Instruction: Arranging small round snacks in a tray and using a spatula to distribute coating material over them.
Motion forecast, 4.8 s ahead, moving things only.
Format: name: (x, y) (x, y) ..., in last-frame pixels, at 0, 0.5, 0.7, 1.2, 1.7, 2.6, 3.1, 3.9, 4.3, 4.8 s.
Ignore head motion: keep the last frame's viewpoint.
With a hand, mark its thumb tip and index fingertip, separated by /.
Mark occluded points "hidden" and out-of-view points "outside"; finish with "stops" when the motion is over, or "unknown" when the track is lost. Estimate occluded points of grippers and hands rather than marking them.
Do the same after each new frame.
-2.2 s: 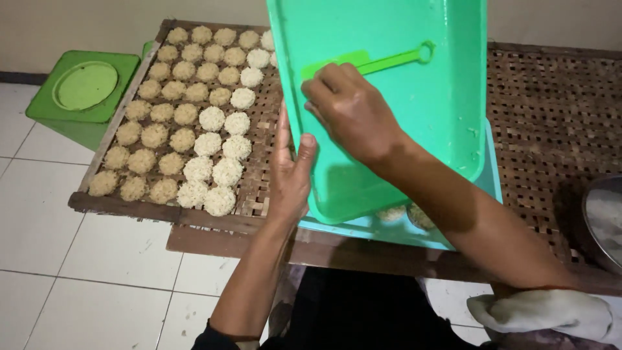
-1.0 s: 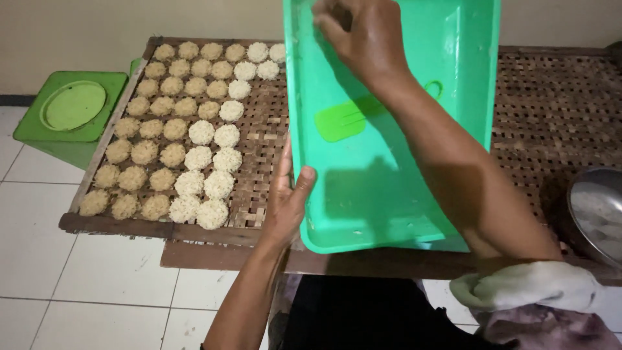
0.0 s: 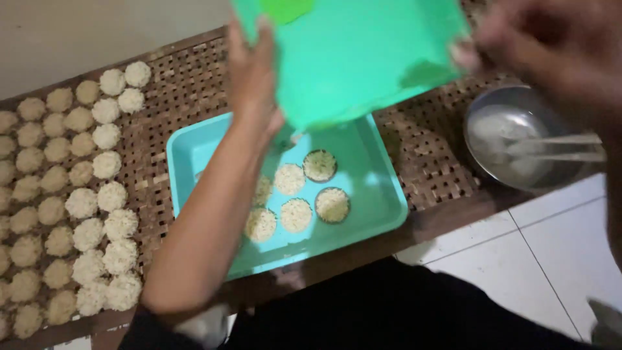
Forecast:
green plastic tray: (355, 39) (420, 10) (410, 15) (346, 43) stops
metal fork: hidden (239, 144) (239, 144) (239, 144) (222, 139) (223, 127) (152, 187) (206, 215) (212, 212) (142, 220)
metal fork: hidden hidden (327, 129) (327, 129) (322, 108) (327, 121) (313, 120) (298, 166) (302, 165) (294, 146)
left hand: (266, 23)/(234, 6) (370, 1)/outside (377, 15)/outside (255, 18)/(267, 17) (213, 141)/(212, 128) (223, 128)/(220, 131) (151, 199)/(162, 186) (204, 228)/(215, 215) (209, 229)/(220, 215) (146, 235)/(155, 218)
right hand: (463, 54)/(476, 57) (362, 159)/(363, 148) (337, 146)/(334, 142) (322, 141)/(315, 133) (310, 111)/(308, 111) (318, 120)/(317, 116) (302, 127)/(293, 126) (304, 181)/(287, 173) (308, 182)/(288, 172) (294, 161)/(274, 155)

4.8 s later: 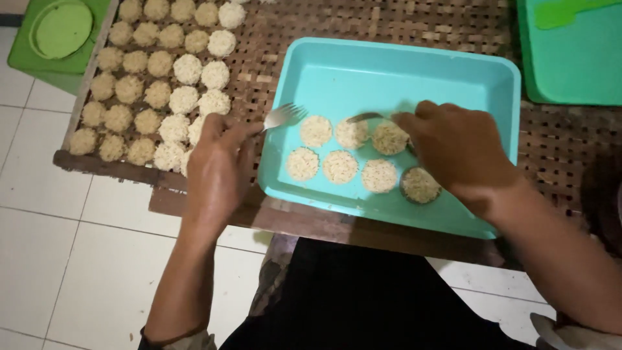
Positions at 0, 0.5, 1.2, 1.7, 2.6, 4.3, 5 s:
metal fork: (260, 129) (267, 147) (283, 154) (274, 151) (271, 140) (308, 123) (326, 124)
metal fork: (391, 118) (358, 117) (356, 132) (361, 134) (411, 107) outside outside
left hand: (248, 145)/(261, 132) (257, 159)/(270, 150) (272, 162)/(291, 155) (263, 165)/(280, 155) (260, 167)/(272, 142) (295, 148)/(296, 133) (315, 148)/(317, 130)
right hand: (421, 134)/(399, 119) (387, 131)/(369, 118) (391, 147)/(366, 133) (397, 144)/(372, 137) (449, 114)/(433, 108) outside (503, 134)/(482, 114)

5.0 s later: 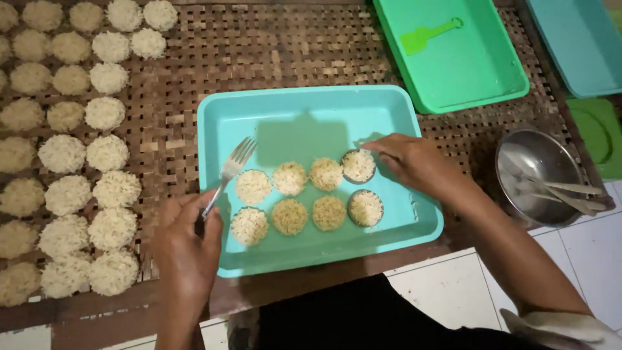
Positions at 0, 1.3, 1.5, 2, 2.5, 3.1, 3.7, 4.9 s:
metal fork: (221, 188) (217, 189) (216, 189) (221, 189) (217, 190) (216, 195) (211, 196) (210, 174)
metal ring mold: (358, 166) (356, 165) (357, 165) (543, 156) (514, 170) (514, 170) (514, 170) hidden
metal ring mold: (365, 208) (365, 208) (365, 208) (365, 208) (365, 208) (367, 208) (549, 174) hidden
left hand: (214, 215)/(212, 194) (213, 211)/(214, 194) (212, 211)/(212, 193) (218, 211)/(214, 195) (213, 216)/(210, 197) (212, 219)/(211, 201) (213, 221)/(205, 207) (213, 192)/(208, 176)
right hand: (384, 160)/(364, 145) (355, 182)/(338, 138) (356, 185)/(341, 141) (533, 165)/(548, 129) (380, 222)/(372, 186) (367, 227)/(359, 188) (539, 191)/(558, 163) unknown

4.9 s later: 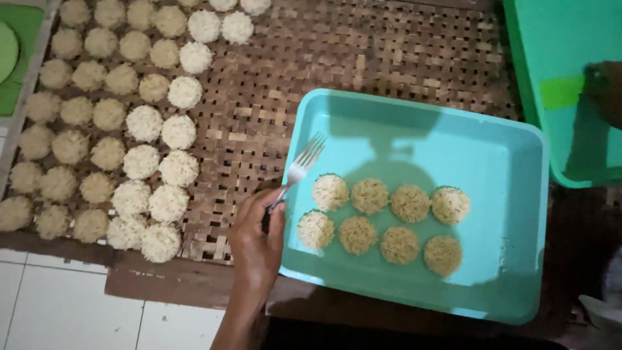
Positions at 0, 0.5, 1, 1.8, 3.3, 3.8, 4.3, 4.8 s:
green plastic spatula: hidden outside (528, 280) (542, 295) (536, 303) (594, 291) (568, 232) (526, 231)
metal fork: (285, 189) (291, 189) (301, 196) stops
round rice snack: (451, 205) (451, 205) (451, 205) (464, 202) (472, 199) (470, 191) stops
left hand: (283, 208)/(282, 190) (287, 209)/(286, 192) (296, 214)/(296, 197) stops

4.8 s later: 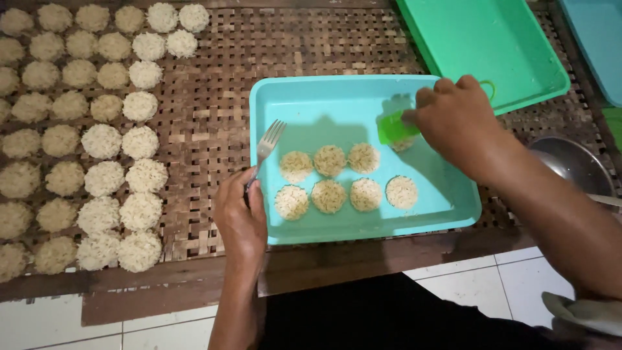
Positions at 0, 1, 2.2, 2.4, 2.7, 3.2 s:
green plastic spatula: (416, 119) (422, 137) (213, 65) (216, 65) (225, 65) (215, 40)
metal fork: (258, 166) (261, 164) (137, 84) (160, 78) (171, 80) (124, 87)
round rice snack: (400, 139) (398, 109) (168, 61) (164, 61) (168, 63) (157, 58)
left hand: (255, 186)/(254, 171) (256, 178)/(258, 167) (143, 109)/(146, 87) (160, 102)/(166, 82) (172, 103)/(170, 95) (121, 112)/(132, 95)
right hand: (426, 122)/(408, 114) (428, 153)/(421, 136) (220, 76)/(213, 64) (222, 77)/(214, 63) (229, 72)/(215, 54) (229, 44)/(213, 30)

